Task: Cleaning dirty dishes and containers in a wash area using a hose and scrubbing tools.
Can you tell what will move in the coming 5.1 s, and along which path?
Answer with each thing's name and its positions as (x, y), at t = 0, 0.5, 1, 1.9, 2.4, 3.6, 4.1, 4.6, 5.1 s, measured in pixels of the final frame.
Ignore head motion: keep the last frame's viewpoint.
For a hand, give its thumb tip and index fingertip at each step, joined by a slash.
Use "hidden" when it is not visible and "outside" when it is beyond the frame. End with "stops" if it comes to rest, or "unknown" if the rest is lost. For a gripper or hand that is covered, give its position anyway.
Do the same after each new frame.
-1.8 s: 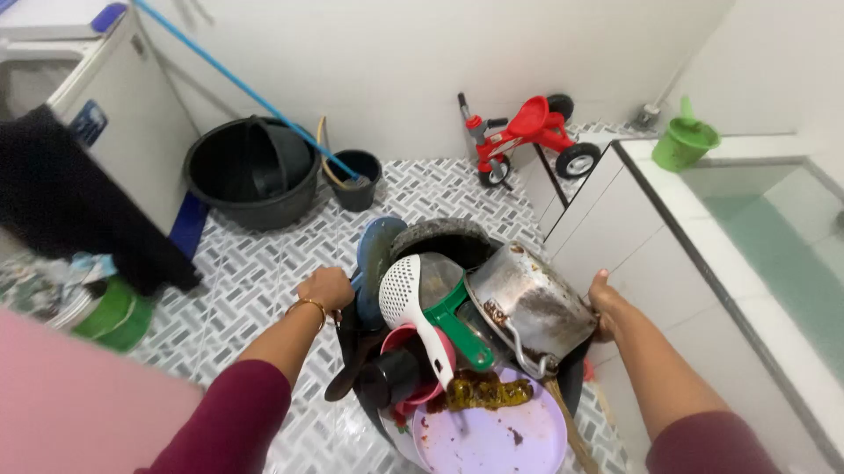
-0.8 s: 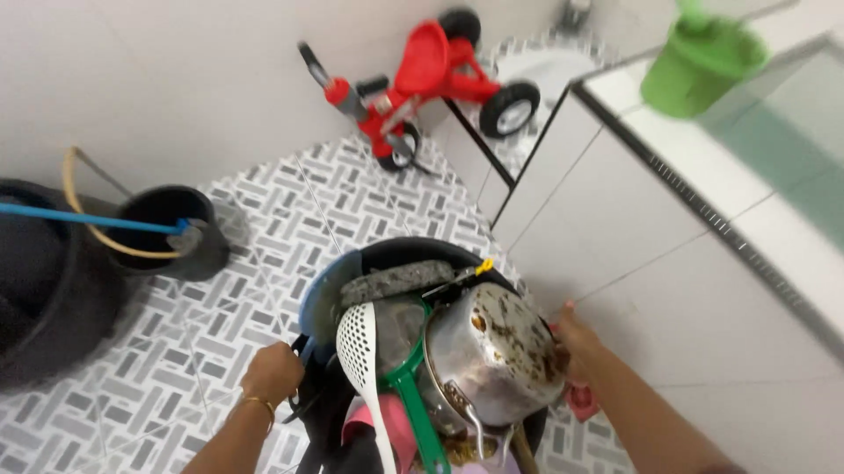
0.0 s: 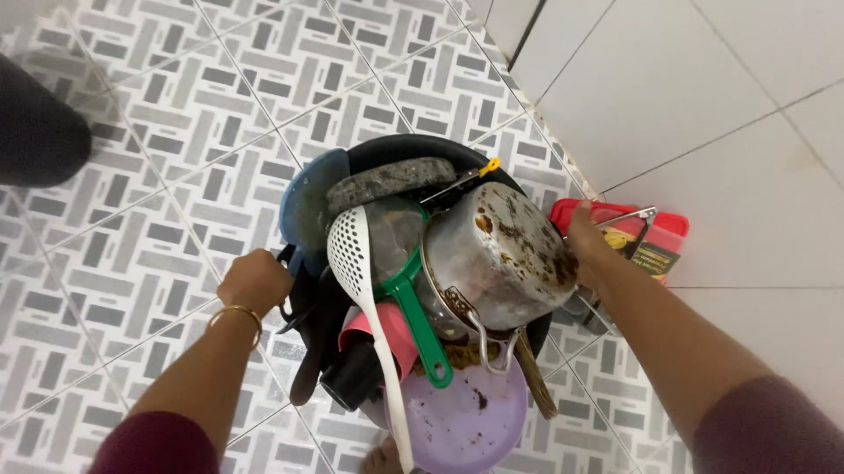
black tub full of dirty dishes: (425, 292) (432, 281) (402, 267) stops
left hand: (281, 273)/(275, 278) (289, 274)/(285, 276) (216, 271)/(183, 245) unknown
right hand: (586, 201)/(556, 227) (580, 191)/(562, 224) (569, 229)/(585, 199) unknown

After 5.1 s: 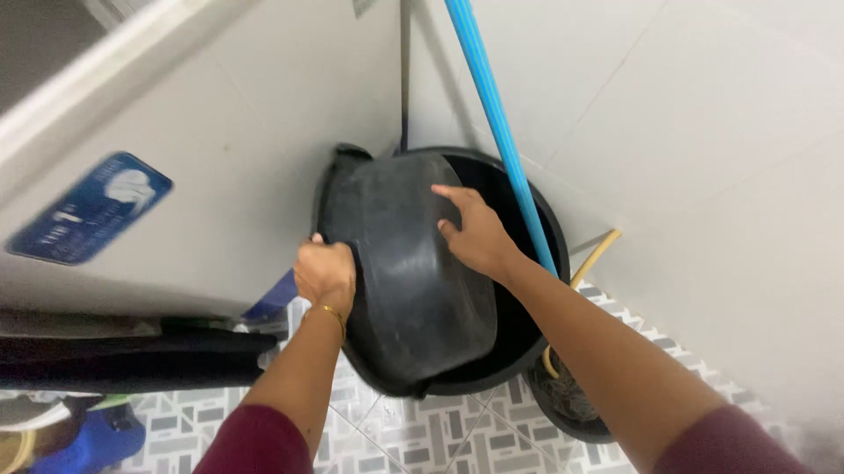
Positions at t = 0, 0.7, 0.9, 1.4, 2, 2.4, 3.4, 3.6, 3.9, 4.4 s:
black basin with handles: (402, 270) (345, 380) (346, 466) outside hidden hidden outside outside outside outside
left hand: (318, 235)/(319, 245) (400, 314)/(362, 304) outside unknown
right hand: (442, 224)/(436, 187) (537, 384)/(587, 266) outside/(661, 434) unknown

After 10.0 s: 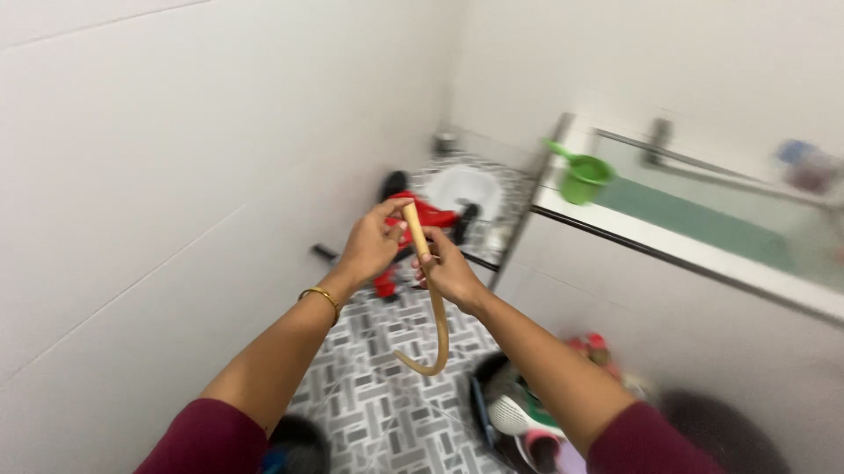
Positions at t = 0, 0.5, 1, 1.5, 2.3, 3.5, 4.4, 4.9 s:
short yellow hose: (437, 300) (656, 350) outside outside (780, 442) (706, 402) (698, 395) (694, 391)
left hand: (403, 227)/(410, 201) (706, 248)/(715, 240) outside outside outside outside outside outside
right hand: (420, 254)/(414, 233) (708, 283)/(695, 269) outside outside outside (803, 318)/(821, 327) (828, 350)/(835, 341) outside

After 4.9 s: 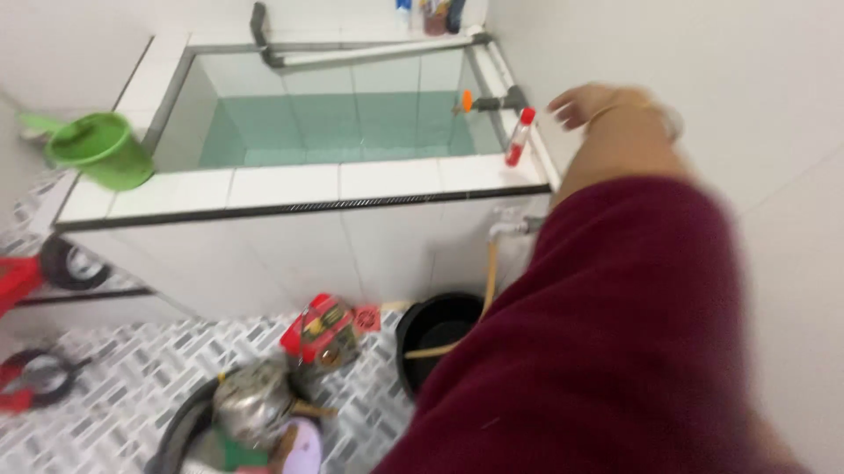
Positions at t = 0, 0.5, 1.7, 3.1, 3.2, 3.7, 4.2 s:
left hand: (476, 217)/(451, 201) (453, 341)/(428, 312) outside outside outside outside outside

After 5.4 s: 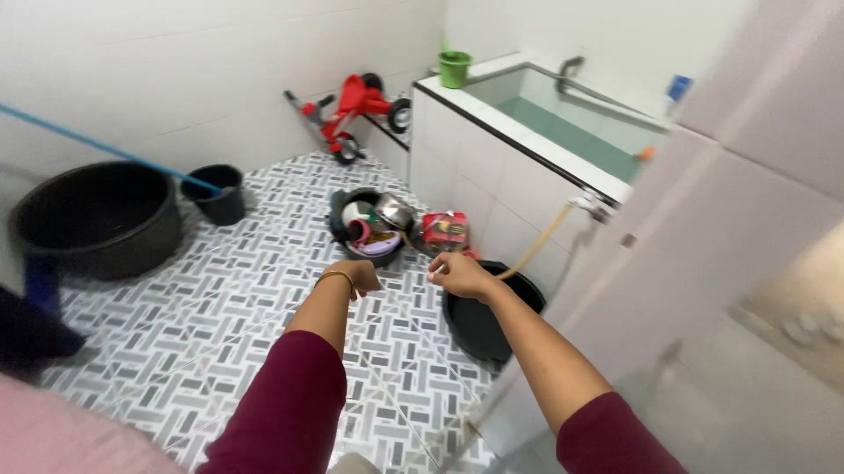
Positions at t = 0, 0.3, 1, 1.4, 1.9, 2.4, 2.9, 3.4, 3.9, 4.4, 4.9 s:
left hand: (375, 287)/(366, 292) (306, 240)/(294, 232) (212, 187)/(205, 190) (105, 130)/(98, 130) outside outside outside outside outside outside outside
right hand: (428, 278)/(431, 273) (365, 236)/(371, 234) (277, 152)/(278, 152) (201, 99)/(197, 101) (20, 94)/(9, 93) outside outside outside outside outside outside

